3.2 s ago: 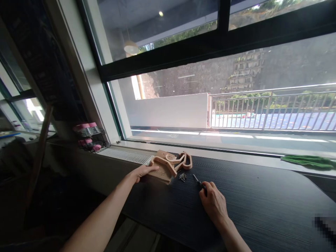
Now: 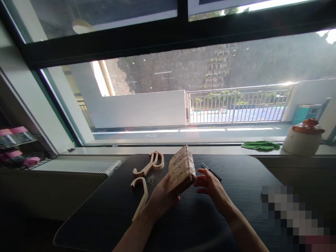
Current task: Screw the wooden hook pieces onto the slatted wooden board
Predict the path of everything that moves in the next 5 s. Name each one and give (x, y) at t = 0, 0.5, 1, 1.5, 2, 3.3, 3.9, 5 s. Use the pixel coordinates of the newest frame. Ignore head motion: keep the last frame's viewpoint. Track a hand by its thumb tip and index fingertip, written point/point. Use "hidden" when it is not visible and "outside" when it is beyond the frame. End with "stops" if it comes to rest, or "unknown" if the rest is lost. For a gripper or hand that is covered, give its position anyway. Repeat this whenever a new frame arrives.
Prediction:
slatted wooden board: (182, 170) (191, 180) (187, 189) (190, 189) (188, 184) (187, 187) (183, 184) (185, 184)
wooden hook piece: (143, 196) (144, 187) (133, 189) (179, 173) (203, 185) (198, 178) (186, 174) (184, 177)
left hand: (174, 176)/(181, 178) (152, 193)/(148, 187) (125, 199)/(135, 193) (173, 188)/(178, 178) (194, 183)/(196, 176) (179, 170)/(184, 170) (178, 169)/(180, 165) (174, 167)/(179, 167)
right hand: (207, 170)/(199, 174) (200, 177)/(198, 175) (197, 183)/(195, 187) (204, 176)/(201, 173) (207, 173)/(201, 177) (196, 170)/(194, 164) (186, 169)/(186, 167) (193, 193)/(185, 185)

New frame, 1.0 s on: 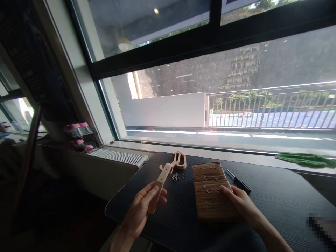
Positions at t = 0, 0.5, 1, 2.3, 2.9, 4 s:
slatted wooden board: (213, 191) (217, 192) (215, 186) (212, 189) (208, 186) (210, 186)
wooden hook piece: (161, 182) (203, 174) (228, 190) (223, 182) (210, 176) (207, 179)
left hand: (159, 188)/(164, 185) (201, 187)/(205, 178) (223, 186)/(224, 180) (204, 172)/(208, 172) (204, 170)/(204, 166) (199, 167)/(203, 168)
right hand: (222, 187)/(219, 191) (232, 182)/(227, 177) (235, 179)/(228, 182) (223, 174)/(220, 167) (212, 172)/(211, 169) (219, 196)/(211, 186)

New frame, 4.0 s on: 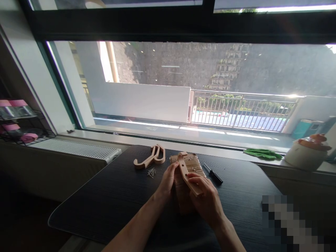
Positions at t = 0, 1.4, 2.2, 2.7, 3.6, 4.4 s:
slatted wooden board: (188, 182) (187, 180) (188, 181) (189, 181) (183, 175) (190, 170)
wooden hook piece: (186, 174) (199, 170) (187, 174) (186, 174) (190, 172) (178, 175)
left hand: (178, 163)/(182, 164) (174, 160)/(182, 159) (180, 165)/(181, 163) (184, 166)/(182, 162) (169, 165)/(169, 161) (174, 184)/(175, 172)
right hand: (196, 192)/(189, 183) (204, 180)/(200, 174) (192, 189)/(187, 181) (191, 189)/(187, 181) (193, 186)/(192, 177) (180, 194)/(177, 182)

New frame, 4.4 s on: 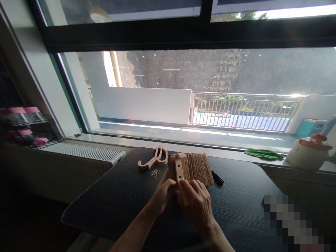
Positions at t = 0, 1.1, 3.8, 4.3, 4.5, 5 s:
slatted wooden board: (191, 170) (188, 171) hidden (182, 178) (185, 177) (188, 179)
wooden hook piece: (180, 175) (176, 179) hidden (170, 174) (173, 174) (176, 186)
left hand: (177, 183)/(178, 172) (175, 176)/(176, 170) unknown
right hand: (182, 192)/(180, 181) (184, 198)/(179, 188) (148, 177)/(148, 176) (148, 178)/(148, 176) (143, 176)/(144, 175) (191, 173)/(188, 168)

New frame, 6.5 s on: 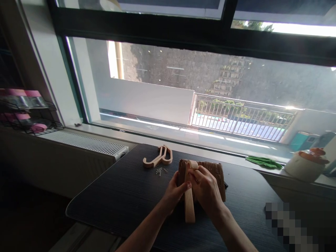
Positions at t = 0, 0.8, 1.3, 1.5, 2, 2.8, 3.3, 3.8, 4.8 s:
wooden hook piece: (188, 190) (189, 189) (187, 188) (186, 187) (188, 185) (189, 183) (190, 187) (187, 178) (191, 179)
black-handled screwdriver: (226, 185) (226, 185) (226, 185) (226, 185) (231, 183) (224, 192) (224, 192) (224, 192) hidden
left hand: (190, 183)/(189, 172) (190, 183)/(189, 173) (189, 182)/(190, 173) (188, 180)/(190, 172) (189, 179)/(188, 170) (189, 179)/(188, 171) (190, 180)/(186, 171) (178, 172)/(180, 168) (182, 175)/(185, 173)
right hand: (193, 176)/(190, 178) (192, 173)/(190, 175) (211, 169)/(209, 168) (229, 174)/(228, 170) (237, 187)/(233, 192) (216, 183)/(212, 178) (189, 170)/(189, 173) (189, 194)/(192, 176) (197, 190)/(191, 187)

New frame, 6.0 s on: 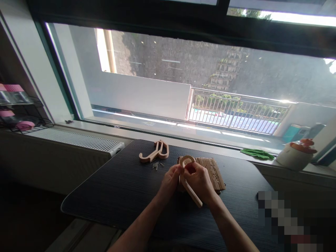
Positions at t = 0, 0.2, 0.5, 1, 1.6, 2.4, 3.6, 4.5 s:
slatted wooden board: (203, 174) (202, 175) (203, 176) (202, 176) (201, 175) (200, 177) (186, 164) (149, 164)
wooden hook piece: (186, 183) (186, 186) (185, 187) (186, 186) (179, 187) (195, 182) (212, 183) (216, 192)
left hand: (181, 168)/(185, 167) (182, 169)/(186, 167) (181, 168)/(187, 170) (183, 168)/(186, 169) (182, 169)/(185, 172) (182, 172)/(180, 161) (170, 164)/(175, 162) (171, 168)/(179, 165)
right hand: (187, 169)/(185, 170) (187, 172)/(185, 173) (187, 172)/(186, 174) (187, 171)/(187, 169) (199, 168)/(198, 164) (198, 166)/(195, 171) (212, 169)/(209, 173) (218, 179)/(212, 180)

